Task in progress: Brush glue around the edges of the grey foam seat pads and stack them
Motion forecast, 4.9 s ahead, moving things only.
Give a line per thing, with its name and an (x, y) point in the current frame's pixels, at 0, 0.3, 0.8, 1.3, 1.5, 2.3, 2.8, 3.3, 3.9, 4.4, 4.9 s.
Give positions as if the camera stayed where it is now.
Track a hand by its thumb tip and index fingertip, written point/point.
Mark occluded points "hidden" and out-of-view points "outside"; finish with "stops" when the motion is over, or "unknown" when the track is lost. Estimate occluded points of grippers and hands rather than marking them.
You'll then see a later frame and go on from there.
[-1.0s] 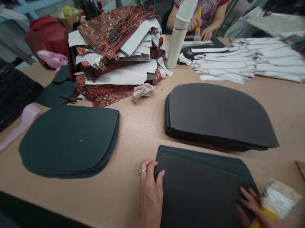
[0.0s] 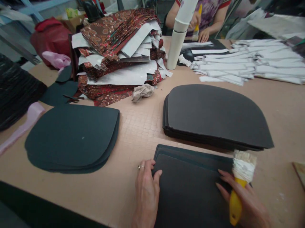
yellow-handled glue brush: (240, 184) (240, 183) (240, 183) (241, 181) (240, 181) (241, 182) (241, 181) (241, 181) (238, 181) (197, 185) (273, 209)
grey foam seat pad: (198, 196) (197, 195) (196, 193) (196, 191) (196, 191) (196, 192) (195, 191) (196, 192) (195, 200) (207, 209) (204, 202)
left hand: (157, 170)/(156, 165) (155, 167)/(156, 169) (153, 166)/(155, 170) (153, 165)/(155, 170) (152, 165)/(155, 170) (153, 165)/(157, 167) (151, 165)/(156, 167) (152, 163)/(156, 164) (154, 163)/(161, 157) (158, 160)/(161, 154) (160, 160)/(160, 152)
right hand: (220, 185)/(220, 177) (220, 187)/(221, 175) (220, 186)/(220, 174) (220, 187)/(219, 176) (220, 188)/(219, 176) (222, 189)/(220, 175) (221, 188)/(220, 176) (222, 189)/(220, 175) (221, 184)/(221, 174) (189, 185)/(188, 186) (251, 198)/(250, 196)

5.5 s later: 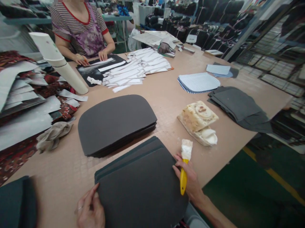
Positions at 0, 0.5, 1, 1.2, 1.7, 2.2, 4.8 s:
yellow-handled glue brush: (185, 165) (180, 171) (185, 171) (184, 170) (184, 169) (183, 173) outside
grey foam seat pad: (141, 192) (148, 179) (167, 166) (167, 162) (167, 155) (164, 159) outside
dark green fabric panel: (10, 206) (10, 206) (10, 206) (10, 206) (10, 206) (10, 206) outside
left hand: (97, 195)/(96, 186) (100, 191)/(97, 185) (128, 171)/(126, 164) (163, 151)/(164, 146) (161, 148)/(161, 149) (159, 148)/(155, 143) outside
right hand: (176, 168)/(176, 167) (175, 172)/(172, 174) (178, 173)/(176, 173) (177, 172)/(175, 171) (180, 173)/(176, 170) (177, 174)/(174, 172) outside

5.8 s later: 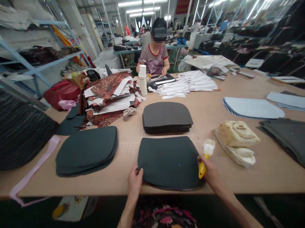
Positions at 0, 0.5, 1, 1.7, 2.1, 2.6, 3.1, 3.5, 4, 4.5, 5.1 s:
yellow-handled glue brush: (205, 158) (207, 156) (181, 137) (148, 113) (148, 107) (148, 96) (151, 94) (153, 91) (167, 89) (182, 90) (182, 90)
dark green fabric panel: (170, 161) (169, 162) (175, 154) stops
left hand: (143, 168)/(141, 169) (142, 169)/(139, 171) (168, 135)/(169, 127) (168, 128)/(166, 121) (167, 125)/(166, 118) (167, 126)/(166, 118) (167, 126)/(166, 118) (167, 126)/(166, 118) (165, 125)/(166, 117) (161, 125)/(166, 117) (161, 124)/(166, 116)

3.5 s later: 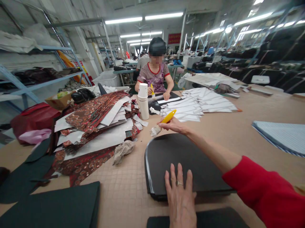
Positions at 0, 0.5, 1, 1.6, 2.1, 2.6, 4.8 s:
yellow-handled glue brush: (163, 122) (185, 118) (211, 120) (211, 120) (230, 125) (225, 125) hidden
left hand: (197, 192)/(191, 172) (192, 189)/(191, 171) (182, 186)/(191, 170) (183, 184)/(192, 170) (185, 184)/(192, 169) (182, 181)/(192, 169) (149, 176)/(155, 163)
right hand: (161, 125)/(161, 125) (180, 120)/(180, 121) (202, 120)/(204, 124) (204, 120)/(205, 124) (220, 124)/(219, 127) (222, 126)/(217, 125) unknown

